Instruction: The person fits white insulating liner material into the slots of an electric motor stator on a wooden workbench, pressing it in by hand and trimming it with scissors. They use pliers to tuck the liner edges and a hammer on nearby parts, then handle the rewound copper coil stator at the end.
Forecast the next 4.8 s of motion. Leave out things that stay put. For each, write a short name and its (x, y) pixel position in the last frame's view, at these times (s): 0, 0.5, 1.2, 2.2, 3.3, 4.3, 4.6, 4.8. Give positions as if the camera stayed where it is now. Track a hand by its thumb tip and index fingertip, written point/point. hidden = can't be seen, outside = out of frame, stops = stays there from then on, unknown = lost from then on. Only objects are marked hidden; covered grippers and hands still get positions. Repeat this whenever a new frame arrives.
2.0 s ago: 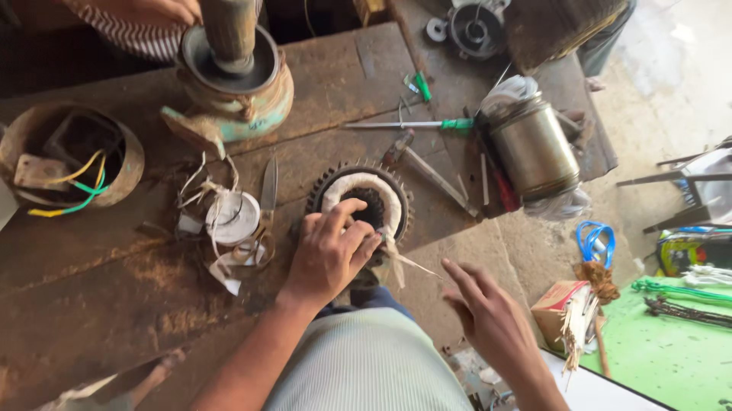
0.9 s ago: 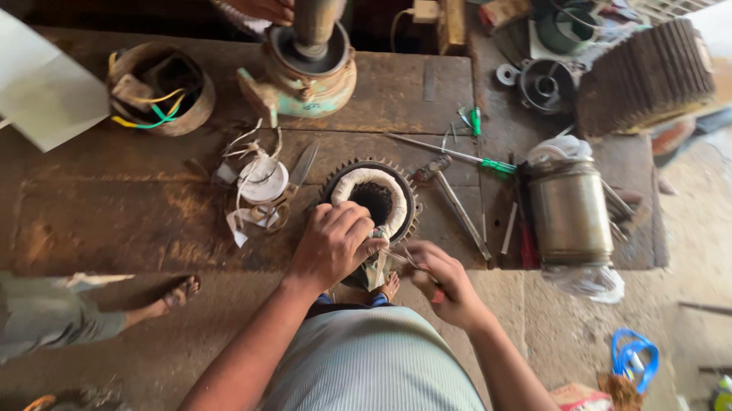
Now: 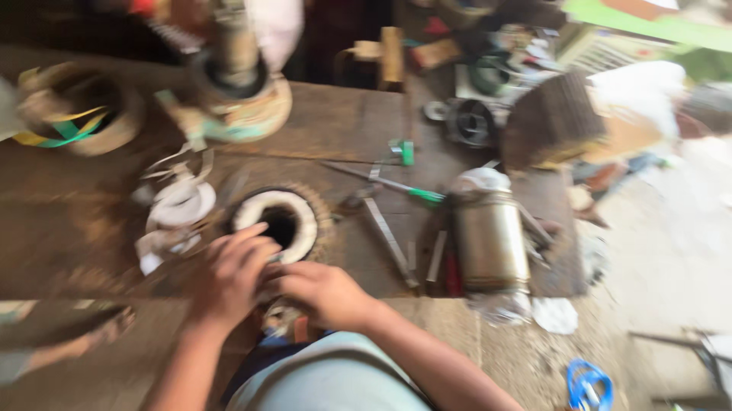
small hammer with metal handle: (380, 226) (380, 226) (380, 226) (372, 212) (404, 202) (393, 227) stops
white cotton tape strip: hidden hidden hidden (257, 277) (251, 273) (235, 256) (253, 256) (259, 254)
left hand: (269, 260)/(275, 246) (310, 259)/(300, 240) (305, 262)/(306, 243) (231, 271)/(243, 296) (236, 268)/(246, 285) (229, 253)/(231, 268) (268, 257)/(262, 261) (276, 234)/(266, 228)
right hand: (297, 323)/(270, 294) (331, 316)/(307, 304) (296, 323)/(270, 307) (360, 224)/(365, 208) (356, 266)/(340, 248) (387, 245)/(388, 219) (389, 249)/(394, 224) (386, 249)/(396, 225)

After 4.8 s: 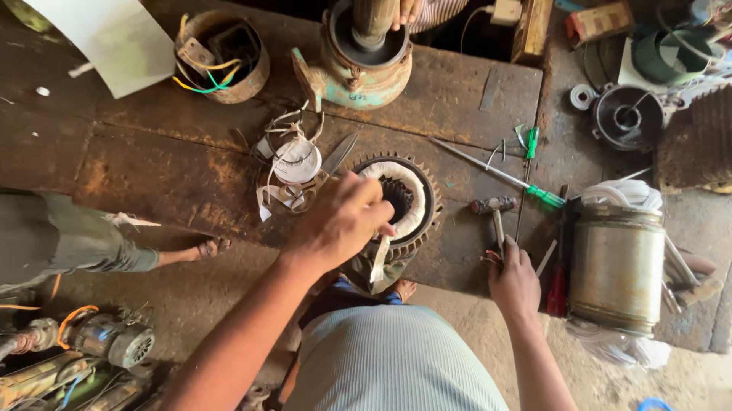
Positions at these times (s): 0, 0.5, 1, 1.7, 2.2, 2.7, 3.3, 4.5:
thin red wire loop: (485, 258) (502, 260) hidden hidden (376, 313) (459, 264) (481, 240) (449, 191)
white cotton tape strip: (380, 253) (390, 278) (395, 280) (400, 282) (400, 282) (400, 279) (406, 282) (394, 246)
left hand: (392, 227)/(383, 220) (391, 222)/(384, 225) (387, 239)/(383, 234) (395, 264)/(391, 262) (343, 285)/(338, 281) (360, 276)/(375, 262) (376, 276)/(395, 252) (376, 256)/(373, 253)
right hand: (490, 251)/(506, 227) (502, 263)/(513, 241) (466, 319)/(485, 294) (405, 349)/(403, 323) (418, 362)/(417, 345) (440, 341)/(440, 330) (421, 313)/(422, 300) (427, 274)/(432, 266)

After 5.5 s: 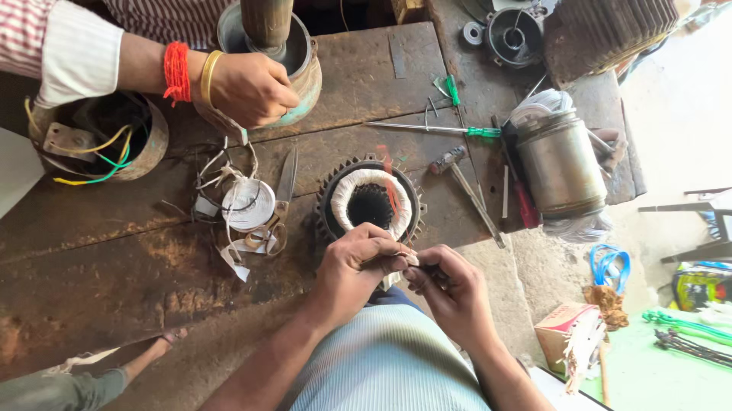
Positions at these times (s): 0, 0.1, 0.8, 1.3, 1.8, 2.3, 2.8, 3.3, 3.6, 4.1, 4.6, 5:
thin red wire loop: (391, 194) (394, 196) (411, 157) (435, 197) (472, 258) (410, 282) (391, 278) (391, 285) (370, 295) (413, 308) (408, 306) (404, 310)
white cotton tape strip: (407, 259) (407, 262) hidden hidden (400, 281) (403, 271) (399, 263) (396, 262) (397, 254) (395, 253) (390, 259) (387, 259)
left hand: (403, 262)/(409, 253) (406, 264)/(408, 255) (406, 249)/(403, 252) (425, 285)/(420, 271) (381, 285)/(378, 276) (378, 277)/(392, 258) (377, 267)/(382, 259) (371, 272)/(385, 253) (381, 265)/(391, 248) (387, 269)/(391, 258) (375, 264)/(381, 253) (376, 265)/(381, 253)
right hand: (410, 273)/(413, 264) (410, 271)/(418, 257) (430, 252)/(429, 242) (458, 219)/(451, 211) (463, 297)/(451, 290) (439, 291)/(432, 283) (421, 280)/(422, 271) (421, 276)/(419, 269) (405, 283)/(408, 273) (407, 287)/(403, 269) (399, 274)/(395, 244) (393, 264)/(387, 243)

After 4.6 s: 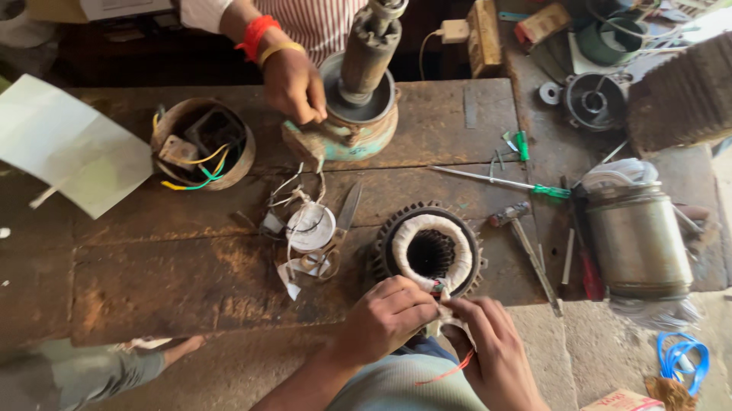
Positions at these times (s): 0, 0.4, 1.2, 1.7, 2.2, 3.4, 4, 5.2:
thin red wire loop: (455, 369) (450, 371) (440, 377) (450, 304) (469, 247) (475, 232) (447, 252) hidden
white cotton tape strip: (441, 314) (438, 314) (443, 314) (442, 297) (449, 306) (457, 286) (449, 283) hidden
left hand: (427, 318)/(435, 309) (428, 320)/(435, 309) (436, 323)/(442, 302) (439, 301)/(435, 285) (443, 288)/(443, 279) (448, 292)/(445, 275) (450, 283)/(444, 273) (437, 287)/(438, 289)
right hand: (449, 332)/(450, 301) (444, 321)/(441, 299) (452, 321)/(451, 304) (461, 302)/(458, 290) (501, 286)/(493, 288) (495, 249)/(490, 226) (455, 263)/(456, 249) (445, 262)/(431, 244)

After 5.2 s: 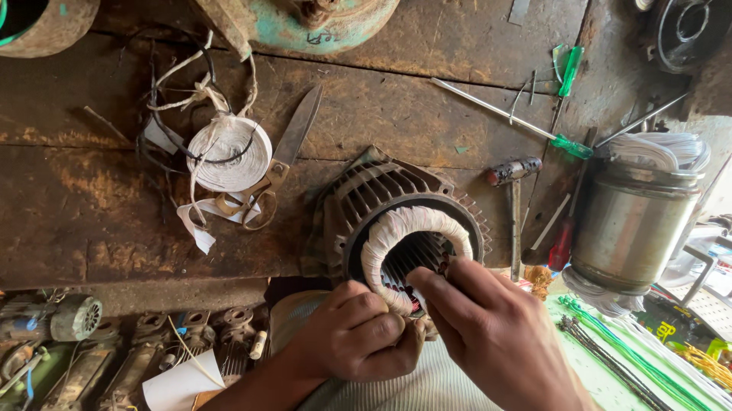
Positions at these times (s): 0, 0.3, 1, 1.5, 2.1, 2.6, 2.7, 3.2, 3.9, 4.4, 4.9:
white cotton tape strip: hidden hidden hidden hidden (415, 372) (428, 345) (427, 362) (416, 377) (404, 376) (417, 355) (404, 375)
left hand: (408, 330)/(410, 346) (409, 337)/(408, 345) (409, 334)/(406, 347) (410, 341)/(411, 331) (415, 346)/(414, 328) (436, 344)/(420, 332) (434, 344)/(419, 330) (426, 359)/(414, 341) (413, 399)/(405, 372) (415, 394)/(398, 398) (437, 342)/(421, 334)
right hand: (428, 304)/(415, 274) (413, 300)/(412, 282) (408, 297)/(403, 278) (432, 299)/(421, 283) (416, 312)/(393, 287) (430, 347)/(442, 331) (461, 397)/(476, 377) (438, 382)/(434, 393) (416, 374)/(431, 360) (430, 365)/(445, 345) (436, 351)/(441, 345)

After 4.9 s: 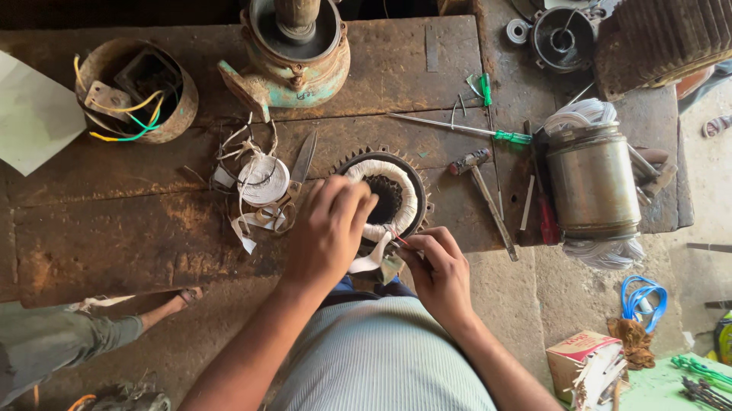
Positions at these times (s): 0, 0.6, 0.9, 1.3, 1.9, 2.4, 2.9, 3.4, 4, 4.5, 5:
small hammer with metal handle: (484, 191) (484, 191) (484, 191) (484, 191) (484, 191) (484, 191) (484, 191) (484, 191) (492, 174) (515, 209) (451, 215)
thin red wire loop: (401, 242) (377, 248) hidden hidden hidden hidden (477, 191) (449, 168) (456, 180) stops
white cotton tape strip: (375, 255) (380, 247) (379, 246) (394, 255) (399, 252) (403, 234) (409, 238) (406, 231) (397, 229) (391, 231) (382, 237)
left hand: (379, 203)/(367, 200) (368, 238)/(378, 220) (378, 242)/(379, 221) (380, 250)/(388, 244) (390, 241)/(398, 238) (400, 197)/(387, 197) (426, 242)/(406, 232) (412, 235)/(400, 241) (395, 248)/(391, 247) (390, 245)/(384, 240) (383, 247)/(377, 247)
right hand: (405, 249)/(407, 242) (393, 255)/(390, 246) (396, 262)/(387, 250) (402, 259)/(400, 247) (408, 261)/(404, 244) (411, 254)/(409, 246) (473, 200)/(468, 186) (467, 168)/(456, 143) (499, 186)/(500, 165) (521, 237)/(519, 199) (472, 249)/(452, 225)

